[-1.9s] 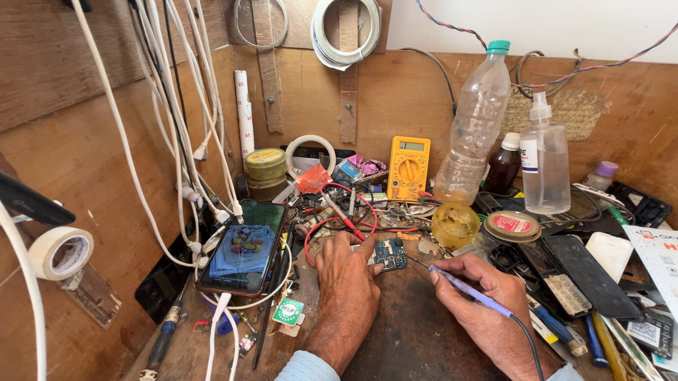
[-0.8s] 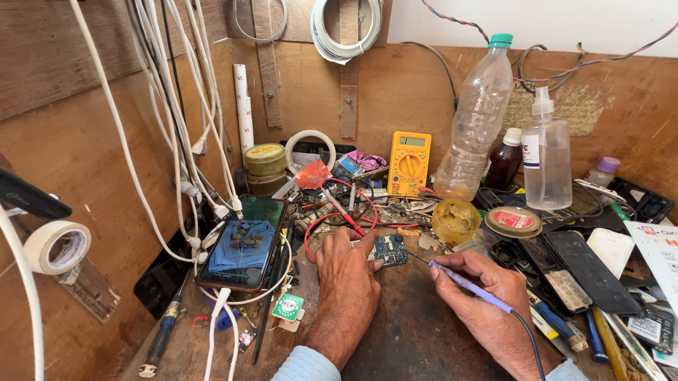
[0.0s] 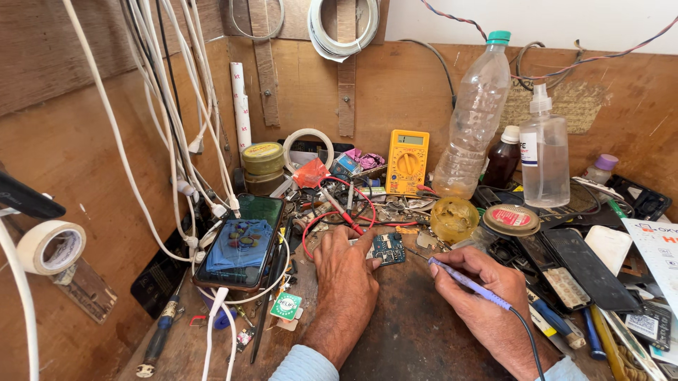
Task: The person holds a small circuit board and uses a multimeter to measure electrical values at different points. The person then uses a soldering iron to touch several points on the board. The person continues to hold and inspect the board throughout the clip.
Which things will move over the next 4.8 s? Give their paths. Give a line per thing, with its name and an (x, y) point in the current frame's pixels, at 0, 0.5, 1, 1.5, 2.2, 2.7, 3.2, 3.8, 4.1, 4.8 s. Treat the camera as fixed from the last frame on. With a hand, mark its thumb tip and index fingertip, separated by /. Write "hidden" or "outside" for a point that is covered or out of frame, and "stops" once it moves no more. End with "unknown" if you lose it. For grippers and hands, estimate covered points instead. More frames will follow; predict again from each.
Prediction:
small blue circuit board: (383, 249) (383, 249) (383, 249) (383, 249) (383, 249) (383, 248) (383, 248) (385, 250) (388, 249) (376, 222)
purple soldering iron: (464, 280) (464, 281) (464, 281) (463, 281) (465, 281) (468, 281) (469, 282) (478, 277) (480, 272) (485, 269)
left hand: (376, 262)/(372, 231) (376, 263)/(372, 231) (375, 263)/(373, 230) (376, 263)/(373, 230) (376, 262)/(373, 229) (375, 263)/(372, 232) (376, 263)/(373, 230) (376, 264)/(379, 229) (376, 264)/(379, 229) (366, 213)/(356, 210)
right hand: (434, 272)/(435, 263) (433, 272)/(434, 261) (434, 271)/(434, 261) (433, 272)/(434, 261) (435, 272)/(435, 263) (436, 273)/(436, 265) (437, 273)/(439, 265) (445, 263)/(452, 252) (454, 255)/(461, 245) (460, 251)/(466, 243)

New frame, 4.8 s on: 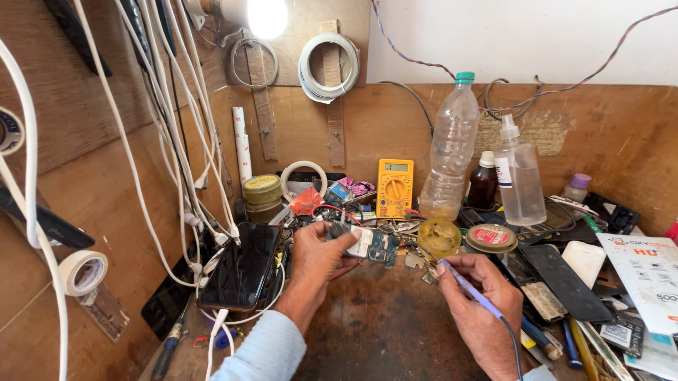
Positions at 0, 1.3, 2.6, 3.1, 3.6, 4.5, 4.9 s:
purple soldering iron: (466, 286) (468, 265) (452, 292) stops
left hand: (356, 236)/(348, 235) (369, 258)/(346, 224) (366, 257)/(344, 219) stops
right hand: (443, 269)/(448, 262) (433, 255)/(430, 250) (422, 289)/(423, 286) stops

